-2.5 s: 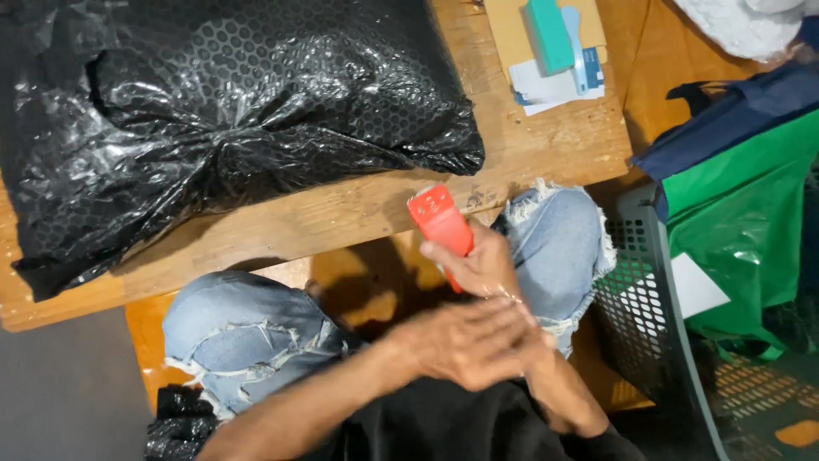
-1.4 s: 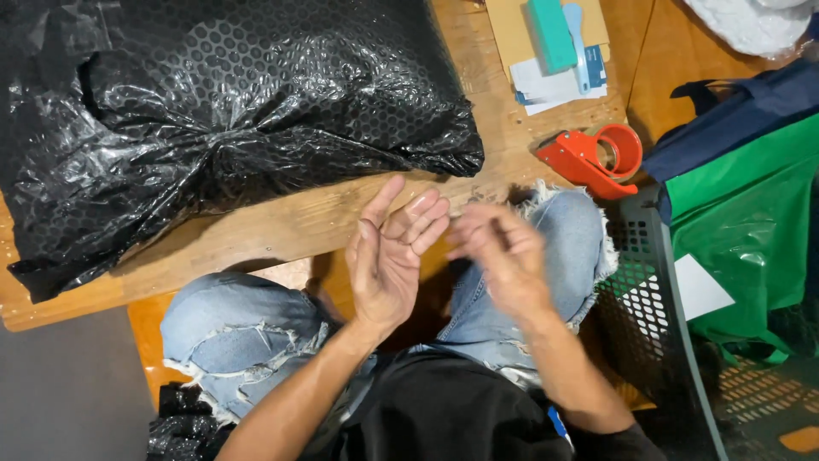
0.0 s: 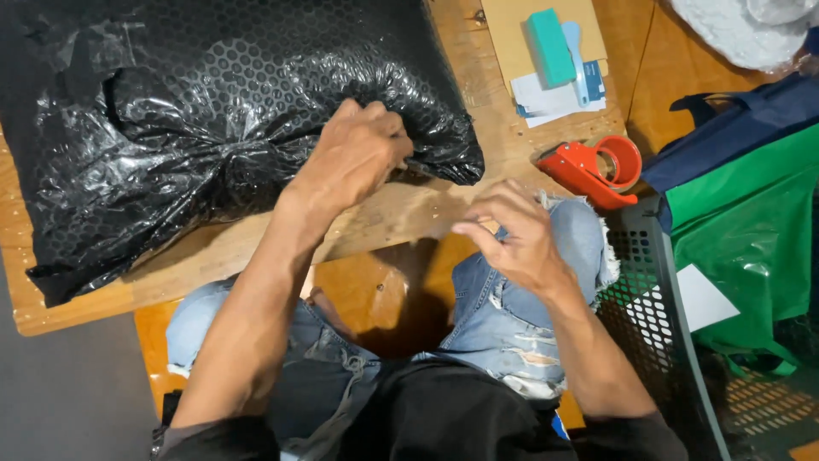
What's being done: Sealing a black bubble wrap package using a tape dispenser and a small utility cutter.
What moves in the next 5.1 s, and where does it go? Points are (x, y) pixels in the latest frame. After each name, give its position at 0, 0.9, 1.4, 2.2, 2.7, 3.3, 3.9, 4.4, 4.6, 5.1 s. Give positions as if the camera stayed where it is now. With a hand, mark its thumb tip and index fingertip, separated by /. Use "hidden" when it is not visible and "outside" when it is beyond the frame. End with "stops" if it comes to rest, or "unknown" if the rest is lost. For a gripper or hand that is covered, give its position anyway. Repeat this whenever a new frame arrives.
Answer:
black bubble wrap package: (233, 122) (219, 132) (224, 127) (232, 123) (231, 125) (230, 132) stops
strip of clear tape: (444, 225) (403, 152) (408, 148) hidden hidden hidden hidden hidden hidden hidden
left hand: (404, 146)/(394, 160) (395, 173)/(396, 119) (397, 147)/(397, 113) (410, 139)/(410, 121) (410, 118)/(400, 118) (403, 109)/(396, 108) (403, 108)/(394, 108) (400, 106)/(389, 109) (401, 106)/(388, 107) (394, 104)/(384, 104)
right hand: (454, 222)/(465, 219) (413, 148)/(426, 146) (408, 149)/(480, 74) (424, 150)/(449, 115) (427, 119)/(450, 114) (445, 117)/(455, 106) (422, 136)/(451, 105) (400, 144)/(444, 107) (396, 166)/(443, 107) (411, 156)/(448, 106)

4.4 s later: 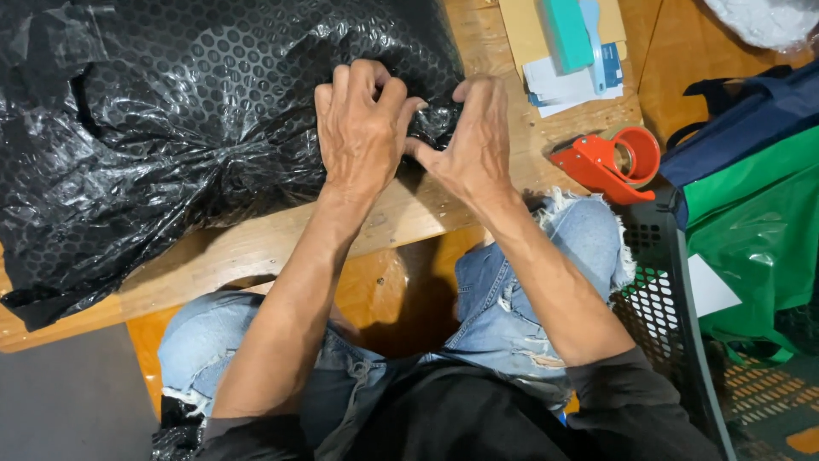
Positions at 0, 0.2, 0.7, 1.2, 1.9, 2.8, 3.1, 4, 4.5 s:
red tape dispenser: (607, 164) (607, 164) (607, 164) (607, 164) (607, 164) (607, 164) (607, 164) (595, 155) (546, 228)
black bubble wrap package: (230, 128) (228, 127) (230, 125) (238, 126) (245, 128) (261, 121) (276, 117) (280, 107) (280, 107)
left hand: (411, 95)/(400, 99) (412, 96)/(398, 97) (404, 93)/(395, 94) (417, 122)/(407, 98) (448, 152)/(453, 121) (464, 160)/(457, 163) (463, 151)/(461, 162) (468, 161)/(478, 115) (397, 171)/(476, 173)
right hand: (409, 135)/(456, 97) (403, 159)/(454, 97) (420, 149)/(461, 96) (443, 136)/(466, 103) (475, 132)/(478, 108) (461, 174)/(470, 161) (479, 159)/(507, 141) (579, 179)/(603, 174) (553, 246)/(544, 241)

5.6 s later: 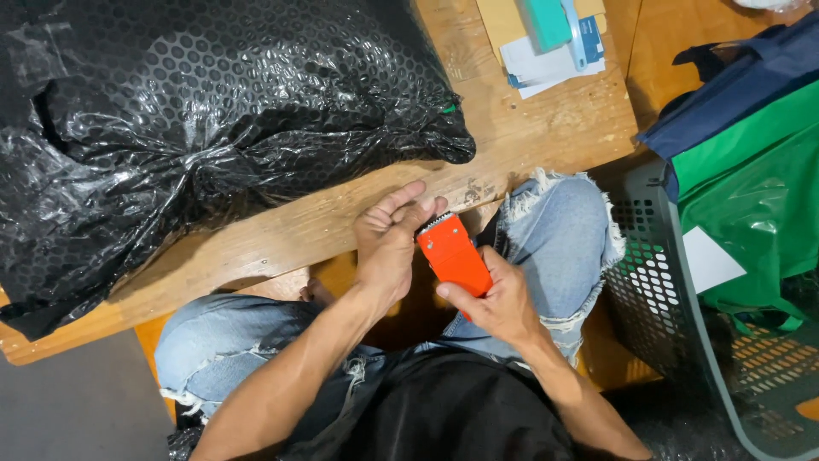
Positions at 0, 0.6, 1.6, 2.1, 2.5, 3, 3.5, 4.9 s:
red tape dispenser: (454, 259) (454, 267) (496, 266) (571, 118) (586, 133) (607, 134) stops
strip of clear tape: hidden (420, 215) (486, 233) (476, 184) (443, 171) (471, 175) (477, 167) (462, 96)
left hand: (432, 203)/(420, 186) (410, 190)/(395, 170) (502, 282)/(511, 265) (493, 232)/(460, 151) (350, 168)/(422, 129) (382, 195)/(441, 143) (484, 171)/(461, 100) (449, 98)/(434, 97)
right hand: (441, 290)/(467, 279) (442, 297)/(467, 290) (459, 301)/(483, 289) (538, 148)/(589, 138) (562, 168)/(597, 140) (488, 182)/(485, 181) (496, 175)/(497, 177) (483, 86)/(487, 90)

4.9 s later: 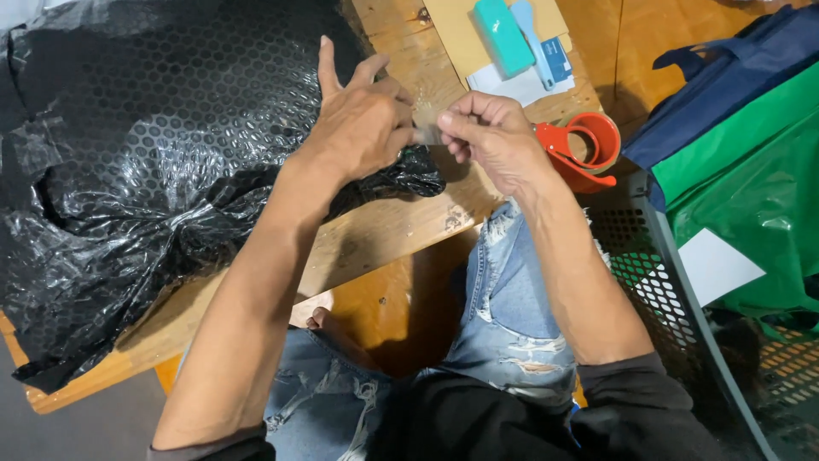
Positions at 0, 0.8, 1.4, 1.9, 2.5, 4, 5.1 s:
strip of clear tape: (426, 132) (412, 147) (404, 139) (402, 143) stops
left hand: (415, 135)/(403, 134) (395, 147)/(387, 156) (385, 141)/(375, 145) (383, 137)/(369, 136) (371, 136)/(378, 134) (400, 145)/(391, 139) (396, 157)/(391, 137)
right hand: (443, 122)/(447, 124) (419, 140)/(418, 137) (425, 129)/(438, 94) (436, 126)/(452, 112) (406, 133)/(408, 135) (410, 120)/(415, 148) (417, 118)/(412, 142)

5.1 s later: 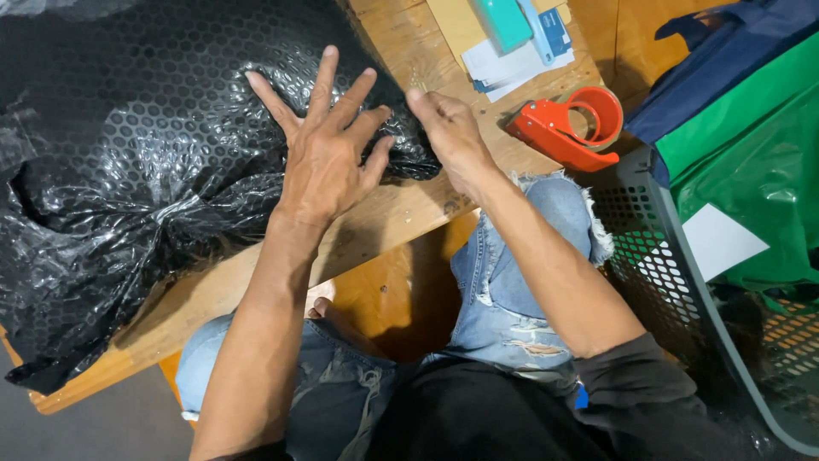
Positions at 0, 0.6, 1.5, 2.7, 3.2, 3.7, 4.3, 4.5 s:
red tape dispenser: (569, 129) (569, 129) (569, 129) (569, 129) (569, 129) (563, 124) (573, 192) (490, 287)
black bubble wrap package: (187, 164) (186, 165) (187, 171) (189, 168) (191, 168) (198, 179) stops
left hand: (392, 138)/(387, 116) (371, 131)/(384, 107) (402, 166)/(399, 171) (402, 154)/(412, 161) (408, 159)/(396, 129) (405, 152)/(398, 140) (378, 235)/(404, 206) (349, 243)/(411, 212)
right hand: (413, 97)/(409, 123) (394, 150)/(401, 135) (422, 173)/(426, 168) (420, 162)/(426, 163) (409, 141)/(409, 97) (524, 140)/(559, 113) (595, 214)/(593, 194) (510, 294)/(505, 284)

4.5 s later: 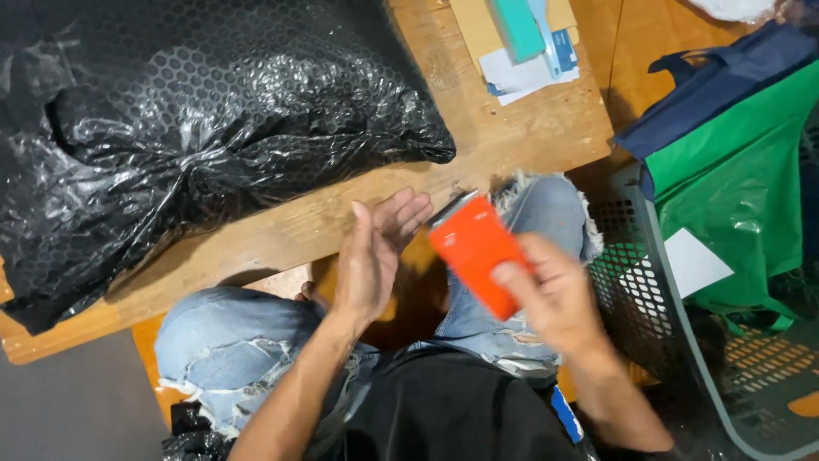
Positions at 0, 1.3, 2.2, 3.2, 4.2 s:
red tape dispenser: (481, 252) (418, 281) (414, 249) (556, 145) (556, 145)
strip of clear tape: hidden (382, 235) (538, 352) (412, 225) (484, 198)
left hand: (349, 203)/(410, 185) (366, 216)/(354, 193) (537, 384)/(556, 375) (319, 222)/(366, 182) (392, 159)/(403, 132)
right hand: (498, 266)/(494, 258) (424, 297)/(442, 297) (421, 258)/(444, 268) (490, 190)/(495, 179) (502, 203)/(512, 194)

